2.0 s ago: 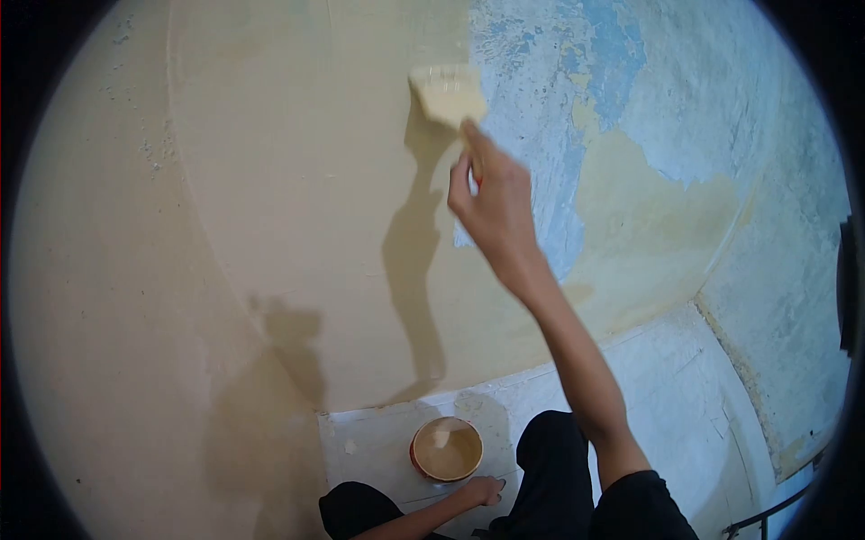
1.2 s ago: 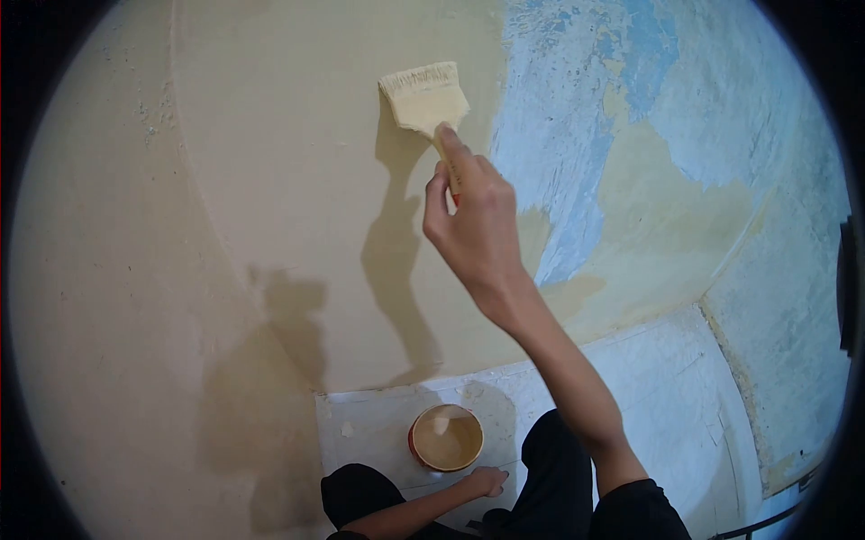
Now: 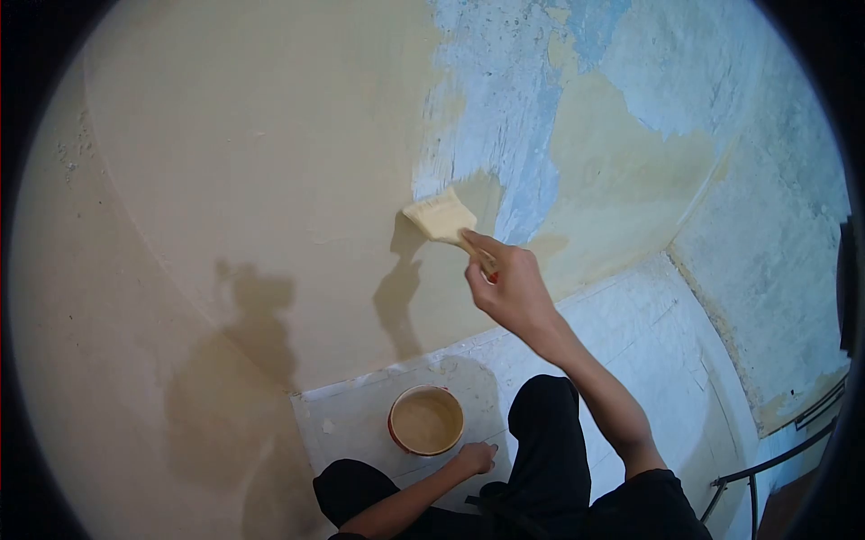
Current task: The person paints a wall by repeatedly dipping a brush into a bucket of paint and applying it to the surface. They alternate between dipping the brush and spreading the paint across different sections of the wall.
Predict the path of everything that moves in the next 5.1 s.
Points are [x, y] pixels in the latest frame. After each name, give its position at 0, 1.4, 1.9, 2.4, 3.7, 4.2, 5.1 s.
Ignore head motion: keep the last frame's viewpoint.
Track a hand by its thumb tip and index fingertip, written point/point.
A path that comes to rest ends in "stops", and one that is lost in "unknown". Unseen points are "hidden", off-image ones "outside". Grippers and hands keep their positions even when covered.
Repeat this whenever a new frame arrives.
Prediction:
wide paintbrush coated in cream paint: [450, 225] hidden hidden [455, 198] [486, 281] [493, 200] [498, 187]

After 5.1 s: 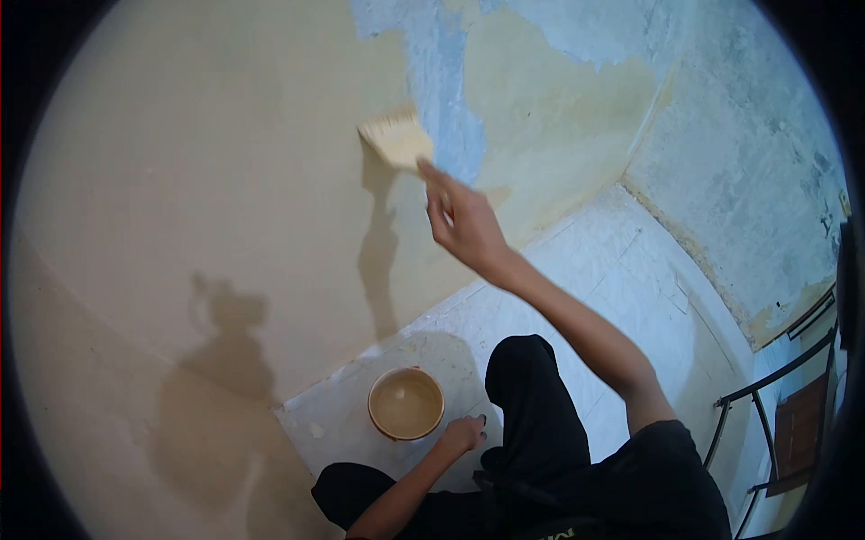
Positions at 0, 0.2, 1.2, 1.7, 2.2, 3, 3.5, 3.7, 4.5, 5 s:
wide paintbrush coated in cream paint: [408, 150] [423, 294] [401, 408] [400, 401] [419, 374] [441, 93] [410, 50] [414, 125] [423, 189] [413, 55]
left hand: [484, 436]/[478, 425] [483, 436]/[482, 423] [503, 450]/[502, 448] [498, 450]/[498, 449] [505, 456]/[504, 452] [487, 451]/[482, 442] [486, 448]/[480, 436] [483, 449]/[478, 437] [484, 448]/[478, 437] [486, 441]/[480, 428]
right hand: [433, 196]/[426, 167] [444, 302]/[436, 289] [419, 405]/[411, 405] [417, 397]/[409, 390] [441, 355]/[441, 363] [464, 146]/[474, 106] [427, 101]/[441, 65] [437, 173]/[446, 134] [451, 225]/[443, 196] [438, 111]/[437, 77]

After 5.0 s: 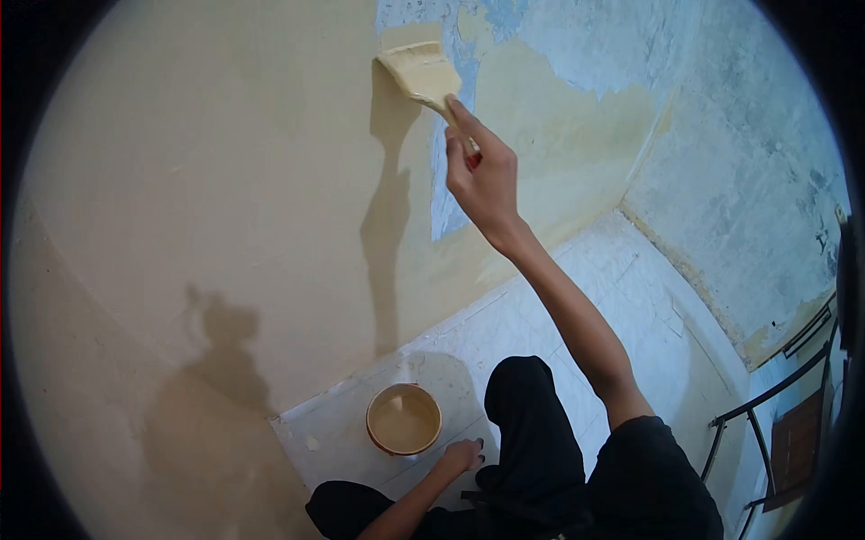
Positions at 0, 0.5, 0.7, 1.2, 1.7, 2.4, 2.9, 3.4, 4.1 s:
wide paintbrush coated in cream paint: [431, 84] [440, 241] [480, 124] [451, 240] [443, 209] [456, 2] [477, 76] [462, 255] [440, 273]
right hand: [451, 139]/[452, 106] [466, 273]/[460, 251] [503, 175]/[499, 142] [479, 266]/[469, 244] [466, 198]/[458, 193] outside [500, 124]/[494, 94] [487, 270]/[474, 256] [460, 299]/[452, 280]

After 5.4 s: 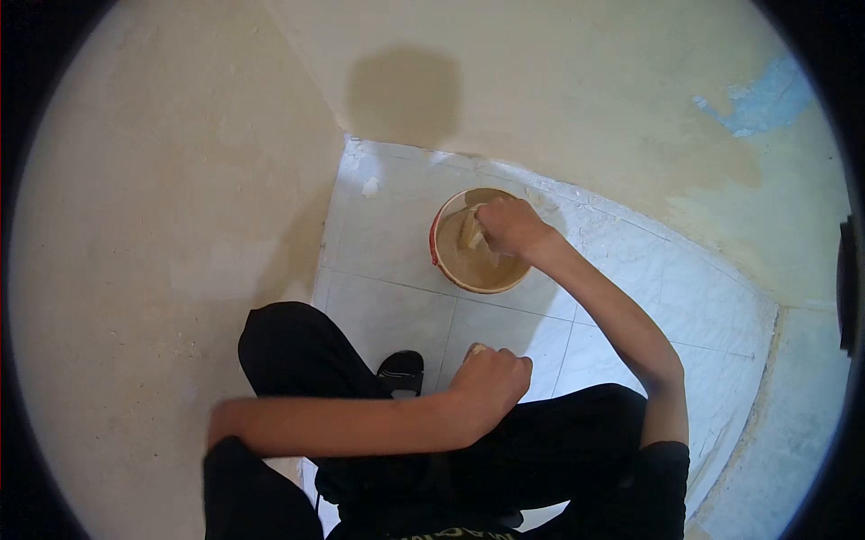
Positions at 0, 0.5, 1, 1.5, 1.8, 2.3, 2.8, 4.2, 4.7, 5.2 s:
wide paintbrush coated in cream paint: [472, 227] [477, 232] [510, 254] [530, 262] [526, 264] [698, 193] hidden hidden [777, 106] [682, 120]
left hand: [498, 390]/[508, 371] [461, 378]/[470, 367] [465, 389]/[478, 381] [464, 378]/[471, 369] [468, 382]/[472, 372] [483, 372]/[486, 349] [507, 404]/[516, 378] [501, 394]/[509, 367] [489, 393]/[498, 368] [495, 396]/[502, 370]
right hand: [497, 240]/[493, 228] [497, 244]/[490, 235] [541, 268]/[531, 270] [544, 289]/[531, 301] [550, 287]/[531, 303] [689, 247]/[668, 247] unknown

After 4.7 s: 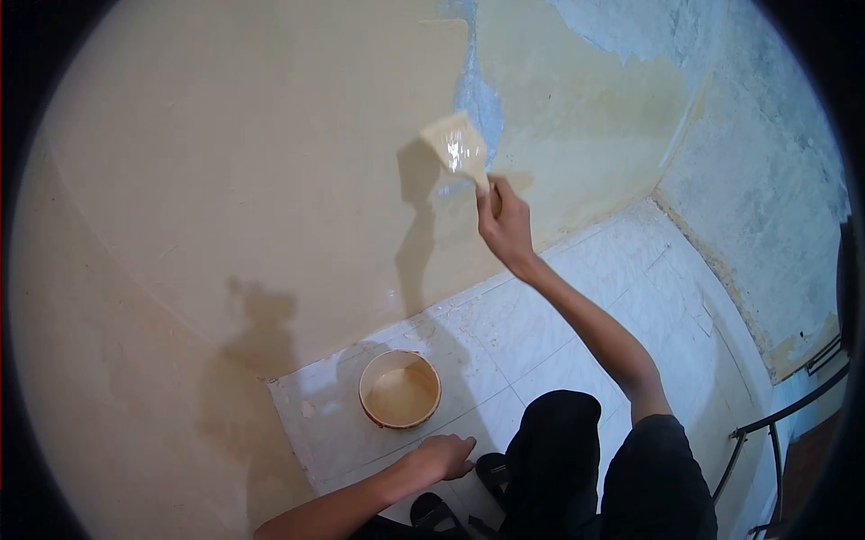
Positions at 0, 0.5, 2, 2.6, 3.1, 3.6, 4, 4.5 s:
wide paintbrush coated in cream paint: [464, 154] [439, 217] [433, 182] [434, 269] [435, 157] [429, 196] [441, 281] [424, 240]
right hand: [483, 189]/[484, 181] [451, 244]/[453, 243] [439, 216]/[440, 224] [444, 282]/[435, 288] [459, 164]/[449, 171] [438, 219]/[436, 232] [451, 296]/[448, 308] [451, 267]/[442, 278]

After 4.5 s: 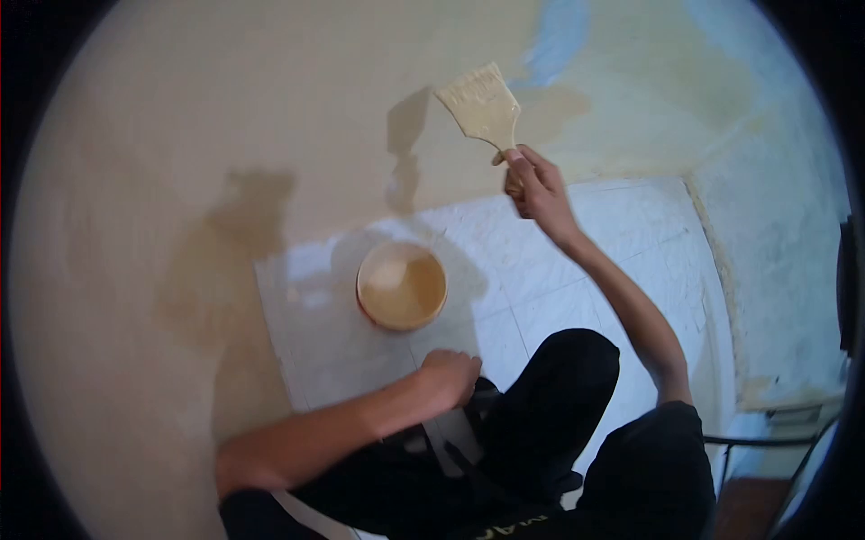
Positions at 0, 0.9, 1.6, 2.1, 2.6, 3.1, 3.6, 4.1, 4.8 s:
wide paintbrush coated in cream paint: [489, 117] [397, 285] [434, 279] [443, 248] [492, 114] [477, 129] [486, 168] [503, 93] [490, 31]
left hand: [471, 387]/[467, 369] [461, 424]/[467, 411] [465, 404]/[461, 398] [474, 393]/[468, 378] [458, 389]/[452, 374] [456, 393]/[449, 379] [455, 391]/[449, 376] [466, 384]/[460, 368] [472, 396]/[466, 378]
right hand: [513, 154]/[498, 165] [415, 279]/[414, 276] [460, 303]/[454, 302] [467, 269]/[469, 288] [489, 151]/[488, 162] [474, 162]/[476, 171] [479, 198]/[479, 206] [496, 133]/[494, 145] [485, 74]/[472, 79]

